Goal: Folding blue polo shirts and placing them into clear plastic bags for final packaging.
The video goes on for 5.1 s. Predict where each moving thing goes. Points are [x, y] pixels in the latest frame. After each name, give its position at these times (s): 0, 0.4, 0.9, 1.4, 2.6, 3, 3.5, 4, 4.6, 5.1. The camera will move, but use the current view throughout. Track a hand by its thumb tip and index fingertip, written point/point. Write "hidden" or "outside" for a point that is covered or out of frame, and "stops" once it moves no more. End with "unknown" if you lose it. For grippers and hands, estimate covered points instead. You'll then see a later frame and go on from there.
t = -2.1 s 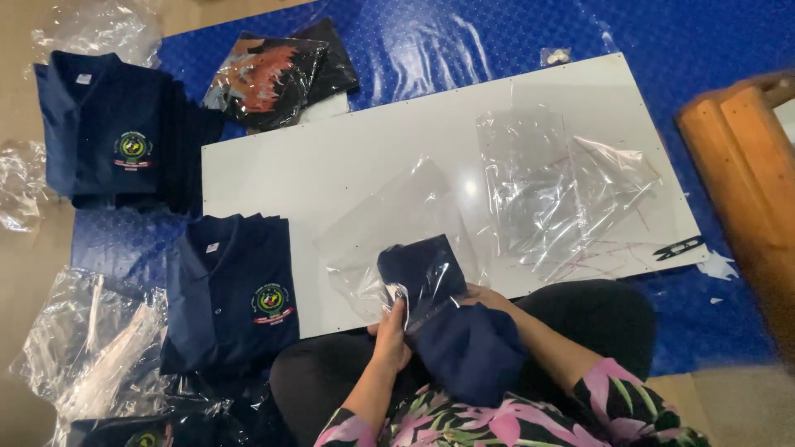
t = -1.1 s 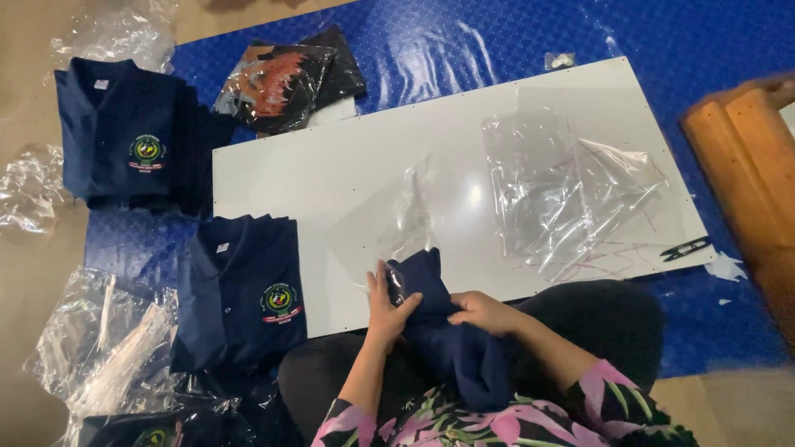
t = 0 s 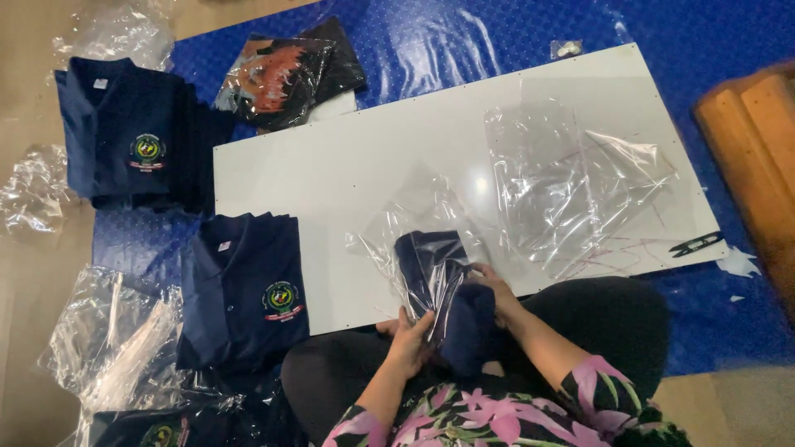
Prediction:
navy blue polo shirt: [447, 296] [425, 250] [424, 241] [425, 227] [419, 213] [396, 206] [382, 207] [358, 196] [361, 203] [371, 207]
clear plastic bag: [420, 255] [411, 227] [409, 220] [404, 217] [404, 204] [382, 200] [377, 204] [357, 199] [363, 210] [372, 212]
left hand: [432, 315]/[411, 303] [416, 290]/[386, 280] [418, 290]/[415, 290] [391, 291]/[397, 287] [382, 287]/[379, 285] [384, 286]/[386, 285] [374, 280]/[379, 282] [388, 284]/[393, 289] [366, 284]/[366, 284] [406, 293]/[410, 298]
right hand: [467, 275]/[466, 266] [449, 255]/[450, 226] [462, 279]/[467, 268] [459, 275]/[449, 270] [365, 240]/[360, 216] [339, 240]/[333, 215] [376, 259]/[374, 232] [375, 223]/[367, 202] [446, 211]/[443, 210] [431, 192]/[434, 184]

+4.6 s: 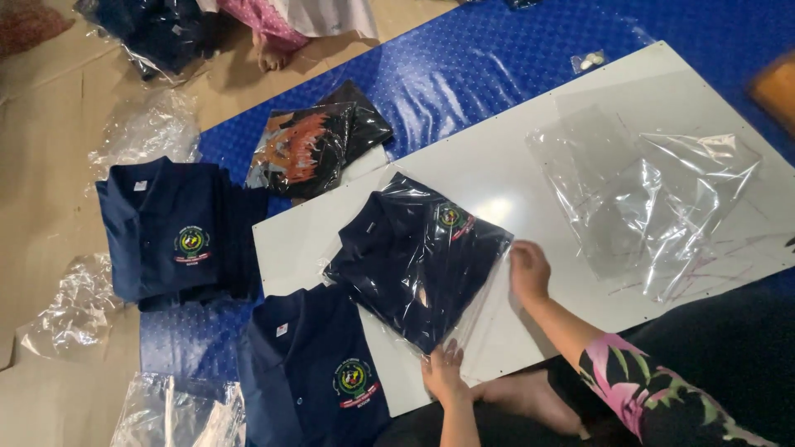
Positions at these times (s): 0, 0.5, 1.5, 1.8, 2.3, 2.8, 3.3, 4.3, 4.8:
navy blue polo shirt: [416, 261] [430, 264] [509, 257] [507, 257] [497, 289] [464, 241] [466, 242] [473, 250] [477, 250]
clear plastic bag: [420, 267] [433, 269] [508, 271] [508, 270] [498, 296] [474, 256] [473, 253] [482, 262] [482, 261]
left hand: [439, 348]/[437, 347] [490, 353]/[495, 357] [431, 357]/[424, 354] [437, 333]/[426, 333] [471, 366]/[465, 370] [431, 337]/[431, 342] [462, 357]/[457, 357] [462, 359]/[459, 359] [467, 370]/[457, 356]
right hand: [511, 254]/[505, 253] [492, 236]/[492, 227] [522, 359]/[522, 343] [579, 307]/[598, 283] [568, 305]/[576, 284] [569, 271]/[576, 255] [526, 307]/[515, 300] [486, 383]/[486, 381] [472, 368]/[473, 369]

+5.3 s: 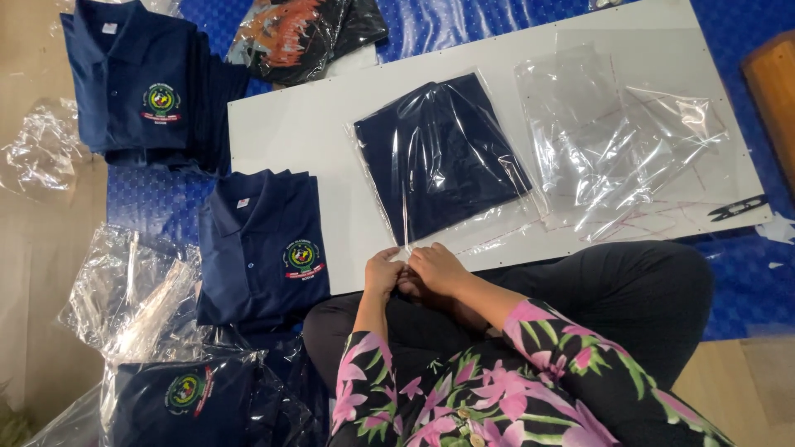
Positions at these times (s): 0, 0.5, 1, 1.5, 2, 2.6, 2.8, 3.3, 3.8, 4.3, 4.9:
navy blue polo shirt: [440, 158] [439, 161] [436, 166] [431, 169] [427, 162] [426, 159] [429, 161] [430, 166] [434, 169] [436, 173] [438, 177]
left hand: [406, 265]/[399, 251] [396, 268]/[395, 255] [389, 244]/[389, 251] [393, 244]/[390, 245] [383, 249]/[375, 245] [395, 256]/[396, 234] [392, 260]/[396, 247] [389, 269]/[390, 266] [376, 254]/[381, 258] [380, 245]/[379, 255] [369, 242]/[357, 235]
right hand: [415, 267]/[418, 268] [728, 227]/[733, 225] [661, 221]/[654, 222] [508, 204]/[515, 205] [535, 206]/[537, 192] [514, 203]/[502, 193] [523, 205]/[512, 196] [525, 207]/[520, 206] [531, 188]/[527, 196] [531, 185]/[533, 195] [544, 183]/[548, 188]

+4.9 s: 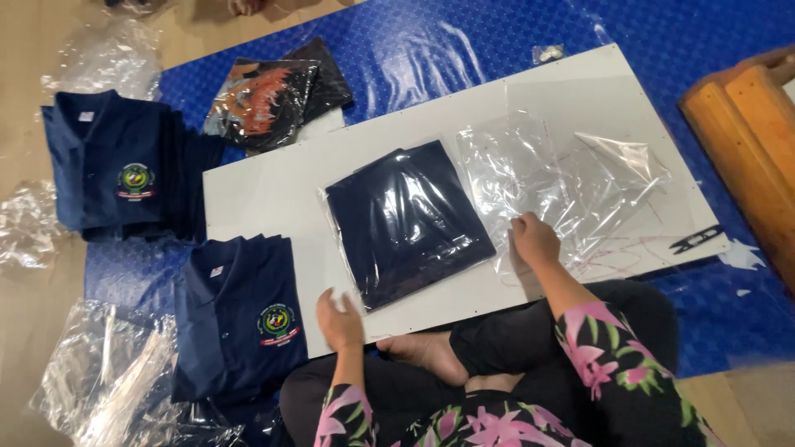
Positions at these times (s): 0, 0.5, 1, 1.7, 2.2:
navy blue polo shirt: [409, 223] [403, 235] [390, 206] [377, 262] [381, 263]
clear plastic bag: [409, 225] [404, 236] [390, 206] [377, 262] [381, 263]
left hand: [347, 293]/[334, 287] [441, 296]/[437, 260] [332, 252]/[342, 245] [364, 310]/[344, 325] [339, 304]/[313, 300]
right hand: [510, 221]/[515, 226] [466, 271]/[474, 278] [460, 283]/[462, 292] [468, 285]/[469, 284] [448, 291]/[447, 266]

